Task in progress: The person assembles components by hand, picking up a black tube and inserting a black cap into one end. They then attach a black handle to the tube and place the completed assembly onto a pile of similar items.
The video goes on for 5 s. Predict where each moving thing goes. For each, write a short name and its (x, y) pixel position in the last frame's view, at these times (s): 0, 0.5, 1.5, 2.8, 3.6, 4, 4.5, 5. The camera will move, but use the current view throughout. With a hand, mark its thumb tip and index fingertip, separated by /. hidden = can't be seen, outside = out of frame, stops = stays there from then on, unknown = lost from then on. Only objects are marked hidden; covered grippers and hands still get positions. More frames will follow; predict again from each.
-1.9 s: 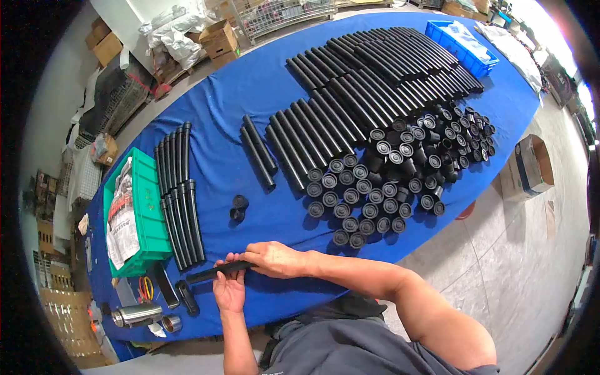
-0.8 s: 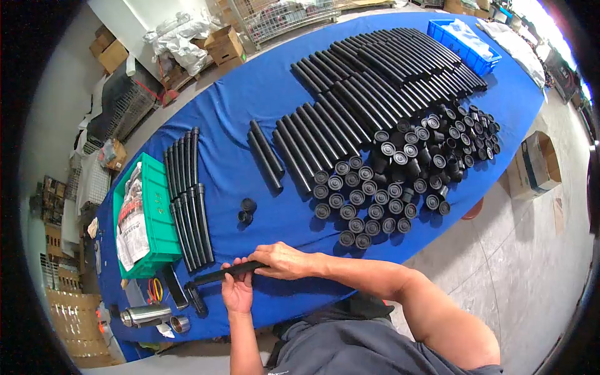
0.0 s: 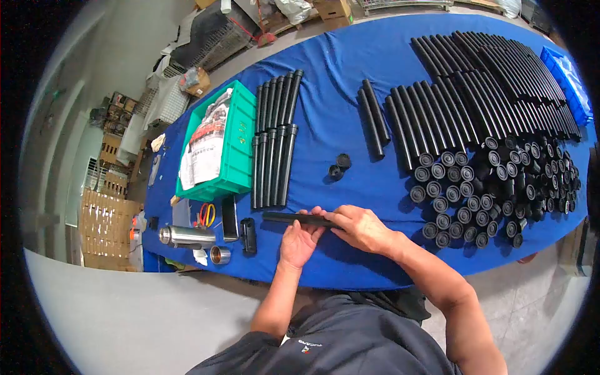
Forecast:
black tube: (300, 218) (304, 221) (302, 223) (308, 220) (294, 92) (306, 95) stops
black round cap: (335, 223) (344, 220) (338, 223) (346, 213) (304, 67) (310, 67) (306, 73) (309, 72)
left hand: (297, 221)/(301, 212) (294, 222)/(302, 213) (292, 223)/(301, 213) (319, 245)/(319, 240) (295, 114)/(284, 107) (310, 94)/(299, 92) (304, 98)/(294, 95) (336, 98)/(335, 92)

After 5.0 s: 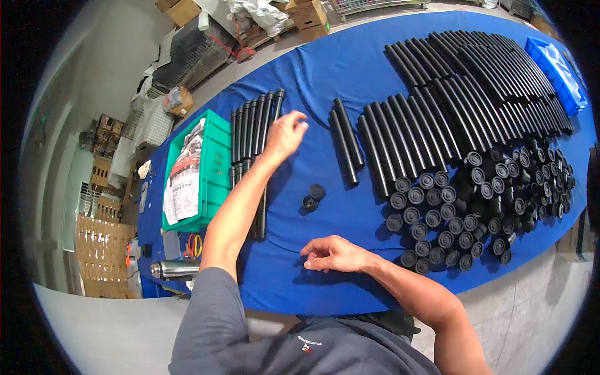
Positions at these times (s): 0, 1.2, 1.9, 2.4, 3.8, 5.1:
black tube: (344, 147) (274, 189) (300, 238) (294, 256) (293, 269) (297, 267)
black round cap: (309, 203) (309, 203) (313, 231) hidden (333, 238) (340, 233)
left hand: (305, 125)/(303, 118) (288, 191)/(283, 181) (323, 240)/(311, 233) (311, 251)/(304, 247) (299, 270)/(287, 256) (293, 274)/(282, 258)
right hand: (305, 265)/(303, 257) (307, 267)/(305, 259) (323, 247)/(318, 231) (330, 238)/(330, 233) (325, 244)/(322, 223) (329, 243)/(324, 222)

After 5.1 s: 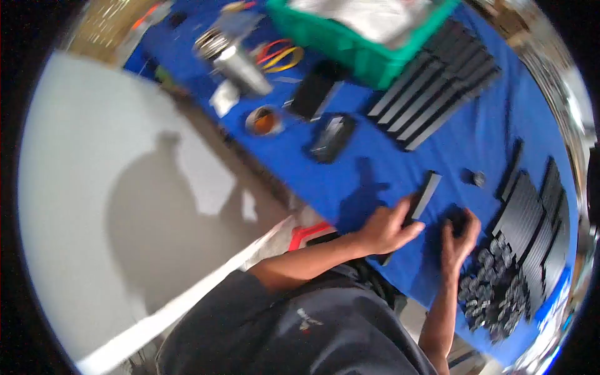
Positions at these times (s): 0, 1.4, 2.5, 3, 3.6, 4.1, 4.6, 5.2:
black tube: (412, 216) (426, 241) (427, 244) (427, 242) (433, 244) (426, 232) (434, 244) (434, 246)
left hand: (418, 226)/(413, 195) (418, 226)/(422, 238) (408, 244)/(412, 223) (400, 244)/(407, 220) (412, 248)/(417, 228) (414, 229)/(403, 229) (416, 235)/(428, 225) (413, 245)/(426, 225)
right hand: (449, 223)/(465, 209) (422, 269)/(435, 235) (437, 270)/(439, 249) (441, 269)/(442, 249) (442, 269)/(441, 247) (438, 262)/(441, 239) (441, 267)/(447, 243) (443, 273)/(445, 250)

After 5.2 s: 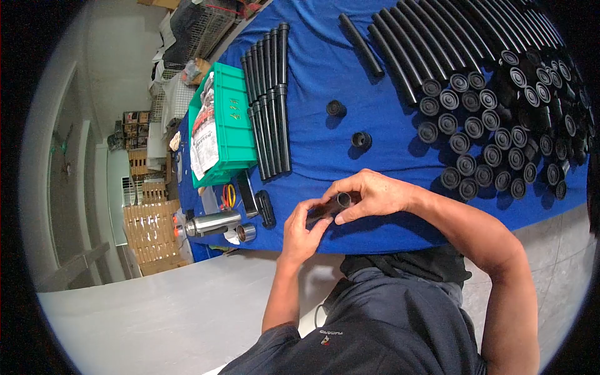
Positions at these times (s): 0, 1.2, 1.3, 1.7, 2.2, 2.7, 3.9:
black tube: (328, 208) (290, 199) (291, 199) (292, 197) (288, 198) (290, 197) (300, 202)
black round cap: (361, 141) (358, 143) (355, 148) (349, 177) (348, 181) (345, 182) (353, 182)
left hand: (330, 220)/(320, 200) (309, 197)/(307, 182) (310, 197)/(308, 182) (313, 195)/(307, 181) (314, 194)/(308, 183) (315, 193)/(312, 184) (300, 206)/(298, 192)
right hand: (339, 222)/(325, 205) (357, 156)/(354, 132) (352, 158)/(348, 136) (342, 190)/(333, 171) (340, 196)/(331, 177) (340, 197)/(329, 178) (337, 200)/(342, 182)

